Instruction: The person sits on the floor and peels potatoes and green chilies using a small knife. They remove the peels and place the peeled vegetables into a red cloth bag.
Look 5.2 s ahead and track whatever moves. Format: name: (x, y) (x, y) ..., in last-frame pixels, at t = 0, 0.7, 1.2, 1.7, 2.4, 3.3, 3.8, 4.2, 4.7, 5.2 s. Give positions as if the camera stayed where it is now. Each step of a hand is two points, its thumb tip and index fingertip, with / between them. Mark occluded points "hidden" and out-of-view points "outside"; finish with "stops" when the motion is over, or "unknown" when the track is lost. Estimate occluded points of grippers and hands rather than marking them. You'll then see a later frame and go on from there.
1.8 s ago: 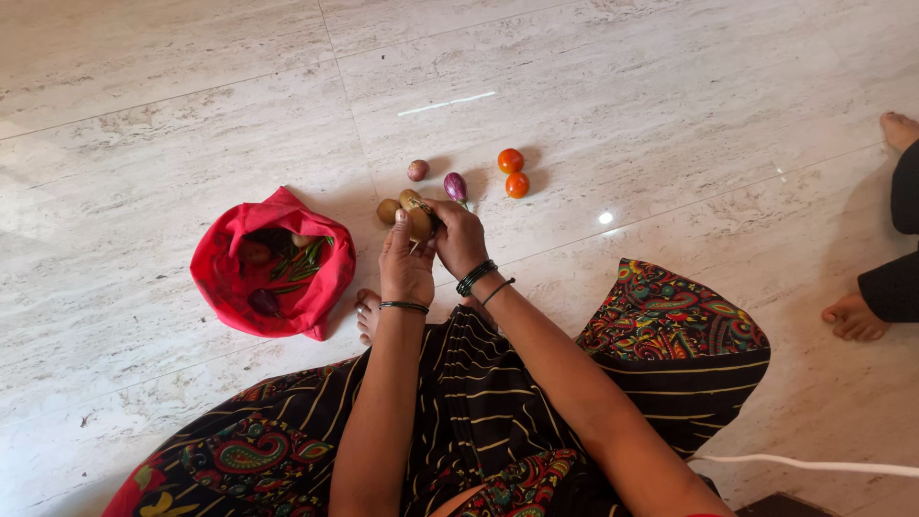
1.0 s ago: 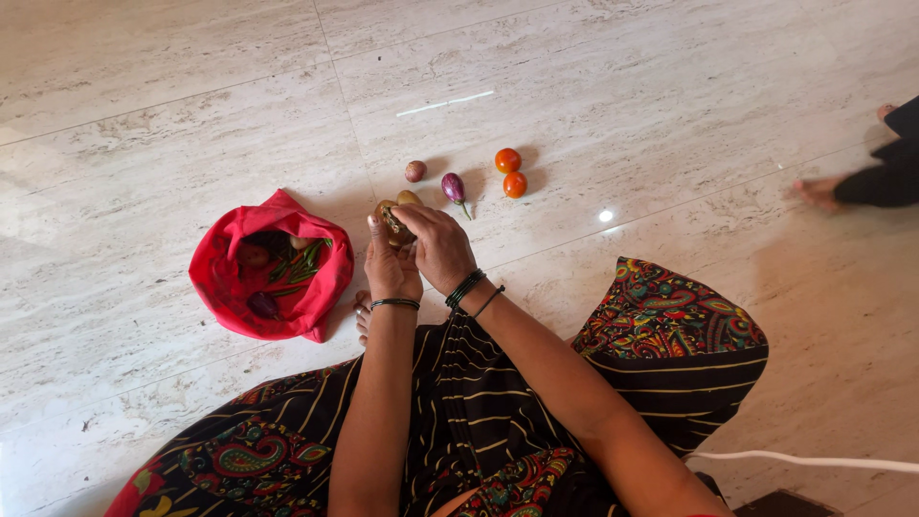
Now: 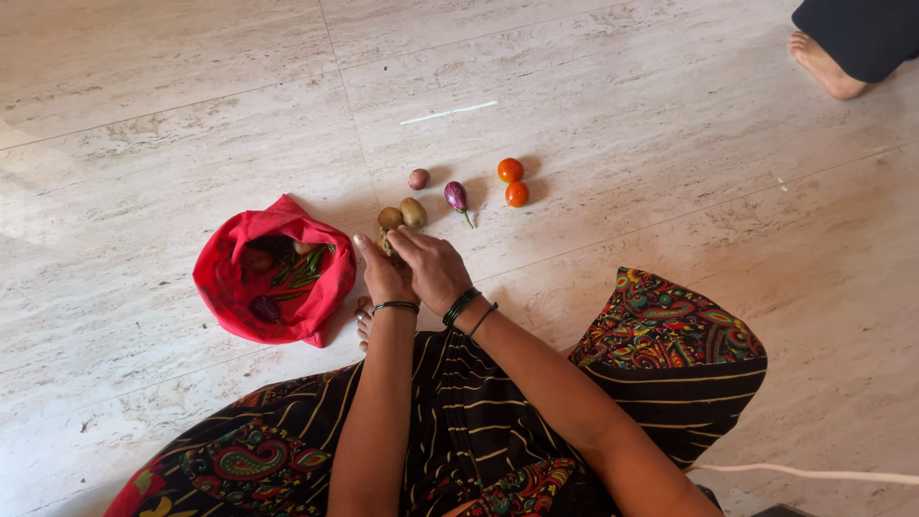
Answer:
small green checkered cloth: (385, 241) (396, 242) (379, 248) (393, 267) (388, 244) (379, 264) (374, 258) (378, 250) (389, 248) (386, 243)
left hand: (354, 239)/(392, 233) (376, 234)/(412, 244) (368, 243)/(401, 240) (366, 245)/(394, 237) (365, 245)/(392, 236) (342, 255)/(382, 242) (338, 254)/(378, 241) (345, 253)/(384, 243) (363, 252)/(400, 243) (347, 256)/(387, 242)
right hand: (412, 255)/(393, 230) (405, 243)/(393, 227) (397, 252)/(382, 240) (401, 258)/(379, 238) (404, 255)/(389, 233) (393, 262)/(374, 245) (396, 266)/(373, 249) (398, 261)/(380, 242) (401, 252)/(390, 235) (402, 248)/(385, 230)

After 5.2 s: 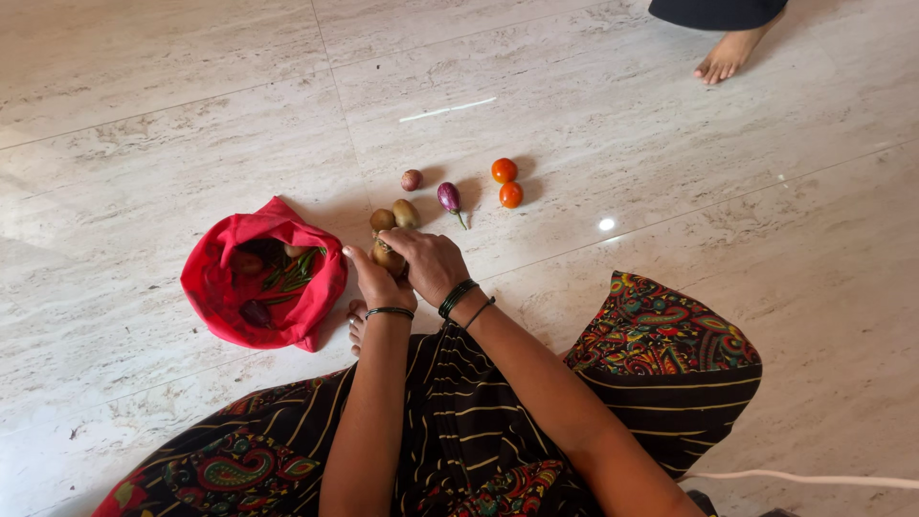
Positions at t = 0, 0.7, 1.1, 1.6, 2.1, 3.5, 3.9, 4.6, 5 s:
brown potato: (388, 256) (396, 249) (385, 244) (397, 242) (383, 241) (390, 239) (385, 240) (382, 232) (370, 242)
small green checkered cloth: (383, 241) (389, 233) (383, 232) (380, 233) (365, 238) (366, 235) (366, 226) (367, 220) (351, 234)
left hand: (346, 253)/(385, 239) (360, 241)/(400, 229) (354, 245)/(388, 230) (360, 231)/(389, 223) (349, 235)/(378, 229) (358, 228)/(385, 220) (349, 224)/(380, 220) (345, 223)/(374, 217) (330, 227)/(354, 222)
right hand: (399, 246)/(382, 228) (404, 242)/(392, 222) (394, 246)/(381, 224) (400, 240)/(379, 218) (388, 244)/(361, 223) (385, 245)/(368, 223) (392, 236)/(364, 215) (396, 234)/(365, 206) (382, 242)/(358, 228)

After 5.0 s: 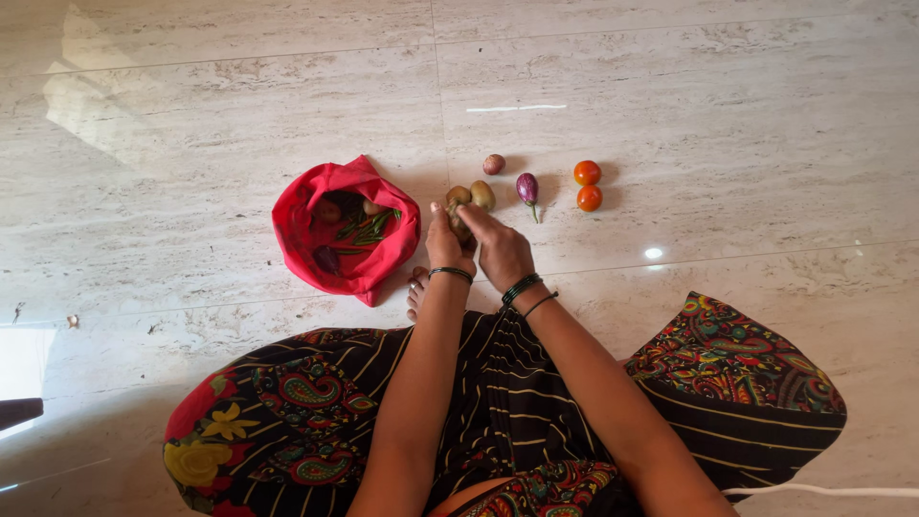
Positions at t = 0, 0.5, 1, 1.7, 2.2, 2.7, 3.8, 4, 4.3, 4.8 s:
brown potato: (461, 227) (454, 221) (456, 227) (459, 236) (464, 239) (469, 242) (479, 239) (473, 235) stops
small green checkered cloth: (455, 213) (537, 204) (408, 235) (451, 223) (455, 227) (462, 230) (470, 222) (465, 217) (460, 223) (459, 224)
left hand: (430, 205)/(450, 206) (424, 212)/(456, 212) (388, 221)/(410, 218) (436, 224)/(455, 224) (441, 215)/(462, 223) (445, 228)/(464, 235) (463, 223)/(470, 232) (453, 217)/(466, 227) (442, 220)/(466, 223) (430, 217)/(460, 222)
right hand: (481, 226)/(464, 209) (536, 221)/(535, 197) (439, 232)/(414, 224) (468, 227)/(454, 211) (474, 238)/(459, 221) (480, 253)/(469, 227) (493, 233)/(479, 220) (491, 236)/(476, 218) (484, 236)/(468, 222) (484, 234)/(467, 215)

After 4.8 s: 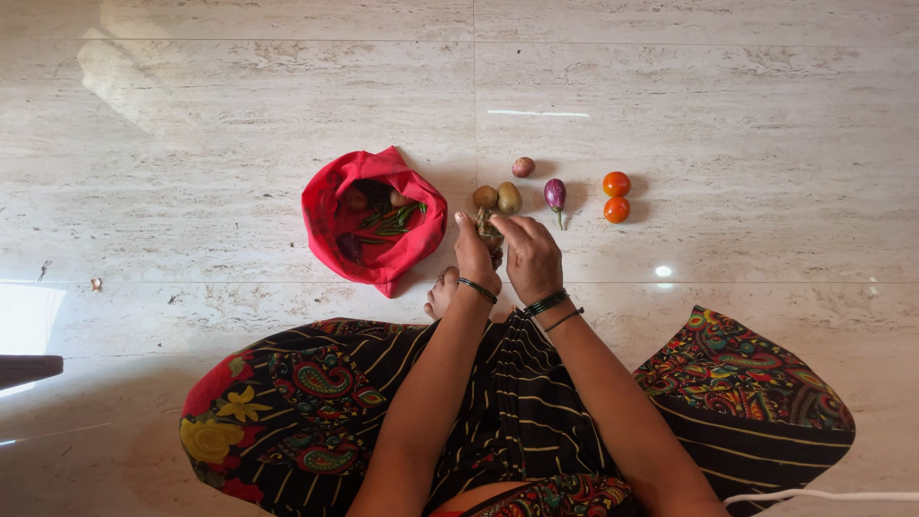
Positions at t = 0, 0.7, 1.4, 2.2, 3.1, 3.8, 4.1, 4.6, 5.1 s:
brown potato: (491, 238) (488, 233) (482, 225) (487, 224) (488, 219) (494, 233) (491, 218) (499, 219) (501, 221)
small green checkered cloth: (488, 224) (502, 221) (492, 225) (494, 220) (499, 210) (494, 217) (504, 211) (516, 215) (509, 208)
left hand: (456, 215)/(486, 223) (451, 213)/(490, 216) (453, 210)/(485, 211) (456, 206)/(493, 205) (462, 198)/(491, 202) (472, 199)/(494, 211) (461, 201)/(493, 202) (472, 194)/(499, 204) (477, 196)/(499, 203)
right hand: (512, 236)/(497, 216) (517, 233)/(507, 217) (513, 240)/(501, 225) (517, 236)/(503, 219) (520, 230)/(500, 211) (518, 232)/(500, 209) (525, 228)/(509, 204) (528, 224)/(517, 197) (530, 224)/(516, 196)

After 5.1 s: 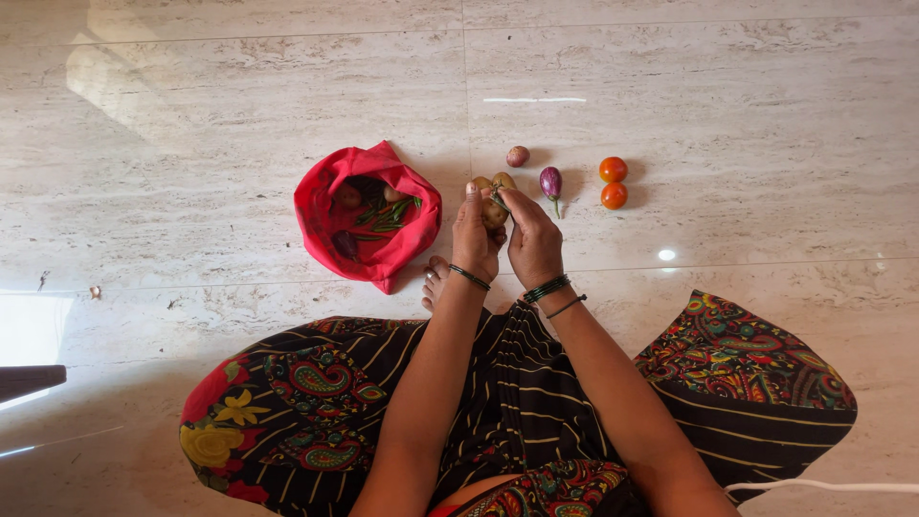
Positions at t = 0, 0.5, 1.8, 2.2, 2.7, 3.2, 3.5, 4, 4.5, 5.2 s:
brown potato: (492, 213) (483, 212) (497, 223) (479, 217) (470, 208) (474, 210) (490, 214) (485, 213) (489, 210) (496, 204)
small green checkered cloth: (498, 200) (482, 202) (501, 201) (483, 209) (477, 215) (477, 213) (497, 199) (490, 198) (491, 194) (505, 187)
left hand: (467, 188)/(489, 194) (462, 193)/(485, 193) (482, 209)/(491, 198) (468, 207)/(477, 194) (456, 203)/(473, 201) (458, 199)/(474, 198) (472, 198)/(490, 200) (463, 195)/(487, 198) (473, 196)/(487, 182) (480, 199)/(489, 181)
right hand: (520, 215)/(504, 187) (510, 221)/(486, 196) (524, 219)/(502, 189) (509, 226)/(486, 199) (505, 226)/(480, 204) (506, 230)/(476, 209) (523, 215)/(503, 184) (517, 221)/(491, 191) (520, 219)/(494, 189) (529, 212)/(510, 177)

